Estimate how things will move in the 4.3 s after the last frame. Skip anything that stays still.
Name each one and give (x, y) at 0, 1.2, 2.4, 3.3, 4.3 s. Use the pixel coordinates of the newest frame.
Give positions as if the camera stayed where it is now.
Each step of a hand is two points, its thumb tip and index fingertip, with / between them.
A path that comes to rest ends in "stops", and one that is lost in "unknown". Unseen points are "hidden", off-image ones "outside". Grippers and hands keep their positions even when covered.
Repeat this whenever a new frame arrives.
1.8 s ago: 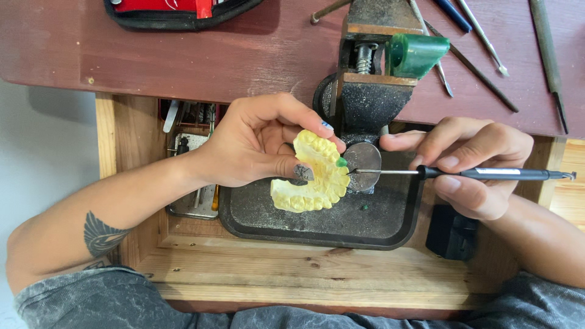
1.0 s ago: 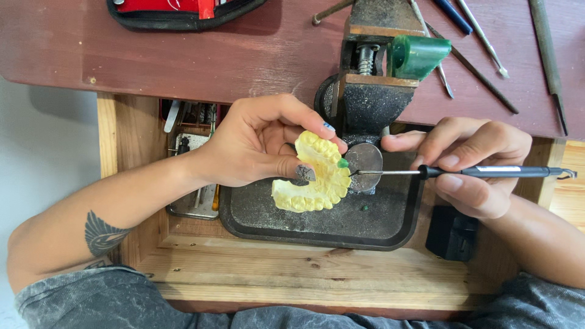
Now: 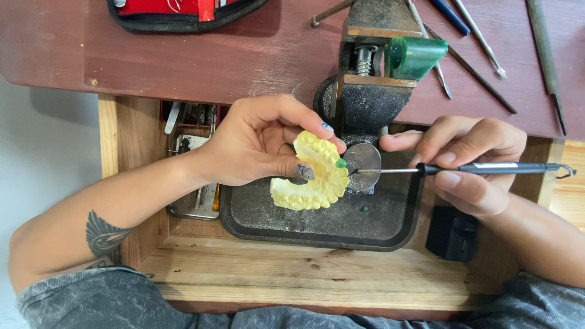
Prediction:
yellow dental cast with green wax tooth: (324, 177) (320, 177) (320, 178) (315, 169) (309, 175)
black electric wax pen: (460, 169) (454, 175) (453, 176) (515, 96) (511, 94)
left hand: (305, 173)/(324, 134) (309, 169)/(327, 132) (311, 167)/(327, 134) (300, 153)/(321, 120) (297, 160)/(322, 126)
right hand: (444, 176)/(450, 166) (432, 184)/(443, 171) (432, 187)/(442, 173) (507, 97)/(514, 88) (503, 95)/(512, 87)

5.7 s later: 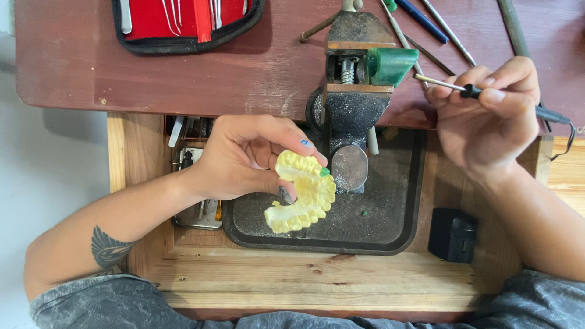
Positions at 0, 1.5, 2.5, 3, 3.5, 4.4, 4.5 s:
black electric wax pen: (494, 99) (441, 172) (438, 169) stops
left hand: (288, 193)/(306, 152) (296, 186)/(306, 155) (298, 185)/(308, 157) stops
right hand: (483, 99)/(491, 92) (428, 179)/(434, 167) (425, 173)/(430, 165) stops

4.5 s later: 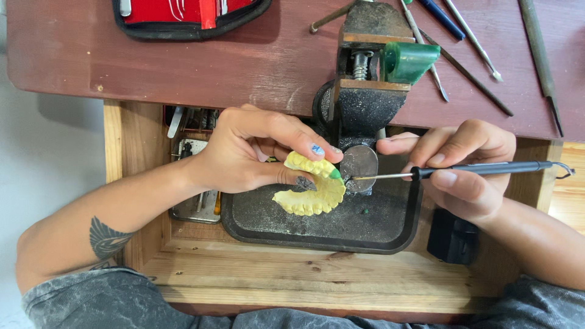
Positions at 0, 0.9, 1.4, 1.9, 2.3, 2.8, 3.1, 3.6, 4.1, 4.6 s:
yellow dental cast with green wax tooth: (325, 189) (326, 190) (325, 192) (325, 191) (324, 191) (310, 198) (315, 197) (312, 193) (310, 160) (315, 166)
black electric wax pen: (452, 171) (450, 170) (449, 171) (449, 170) (471, 160) (517, 107) (518, 102) (512, 95) stops
left hand: (306, 181)/(318, 155) (306, 182)/(317, 156) (307, 183)/(318, 157) (307, 184)/(316, 157) (304, 186)/(316, 158) (292, 191)/(304, 176) (297, 189)/(311, 163) (292, 198)/(316, 138) (293, 152)/(311, 102) (296, 170)/(316, 107)
right hand: (438, 177)/(445, 167) (434, 177)/(442, 164) (435, 177)/(439, 164) (436, 176)/(441, 165) (461, 166)/(464, 156) (517, 110)/(514, 99) (510, 107)/(514, 95) (502, 98)/(510, 88) stops

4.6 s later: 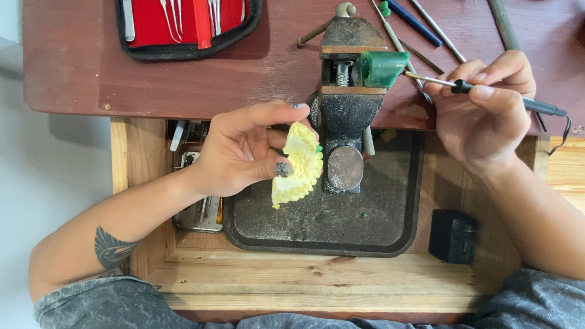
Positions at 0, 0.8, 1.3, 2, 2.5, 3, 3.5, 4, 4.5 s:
yellow dental cast with green wax tooth: (302, 166) (302, 163) (305, 177) (311, 181) stops
black electric wax pen: (484, 92) (483, 92) (473, 153) (437, 182) (436, 181) (435, 179) (434, 179) stops
left hand: (284, 170)/(300, 112) (281, 162)/(295, 102) (288, 177)/(304, 134) (295, 178)/(310, 136) stops
right hand: (475, 93)/(481, 86) (472, 93)/(482, 86) (460, 157)/(470, 144) (425, 191)/(432, 179) (421, 188)/(432, 177) (421, 186)/(431, 175) (420, 186)/(429, 175) (422, 182)/(429, 170) (422, 181)/(431, 169)

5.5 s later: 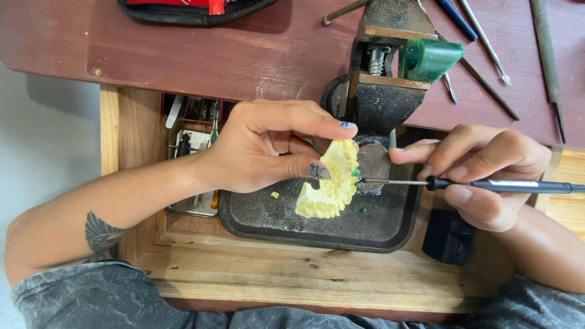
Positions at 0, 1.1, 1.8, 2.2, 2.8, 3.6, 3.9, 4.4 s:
black electric wax pen: (472, 185) (472, 177) (472, 174) (472, 167) (470, 166) (476, 164) (549, 128) (533, 97)
left hand: (318, 174)/(344, 131) (321, 176)/(344, 129) (321, 174)/(343, 131) (322, 170)/(341, 128) (320, 170)/(341, 131) (315, 167)/(341, 128) (314, 164)/(338, 111) (317, 182)/(337, 136)
right hand: (457, 189)/(466, 179) (458, 182)/(463, 173) (459, 179)/(461, 170) (459, 173)/(460, 164) (456, 174)/(459, 163) (463, 172)/(462, 161) (544, 122)/(550, 121) (520, 96)/(533, 89)

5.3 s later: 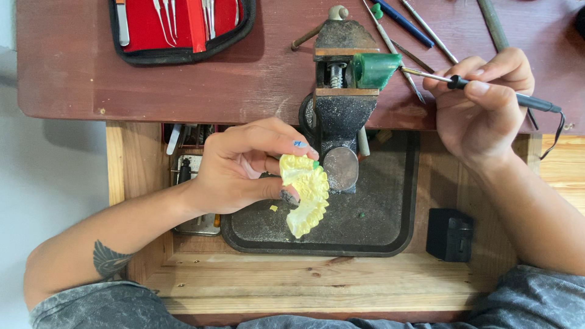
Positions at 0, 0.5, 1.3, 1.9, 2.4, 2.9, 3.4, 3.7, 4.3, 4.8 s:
black electric wax pen: (481, 89) (480, 89) (487, 90) (432, 175) (427, 173) stops
left hand: (294, 194)/(300, 152) (292, 195)/(298, 152) (294, 195)/(297, 156) (300, 205)/(295, 173) (299, 196)/(296, 164) (298, 197)/(296, 163) (298, 195)/(297, 162) (298, 195)/(300, 160) (299, 186)/(305, 151) (300, 183)/(306, 151)
right hand: (470, 88)/(480, 81) (468, 88)/(479, 82) (478, 90)/(487, 83) (419, 181)/(425, 171) (416, 180)/(425, 168) (416, 178)/(424, 166) stops

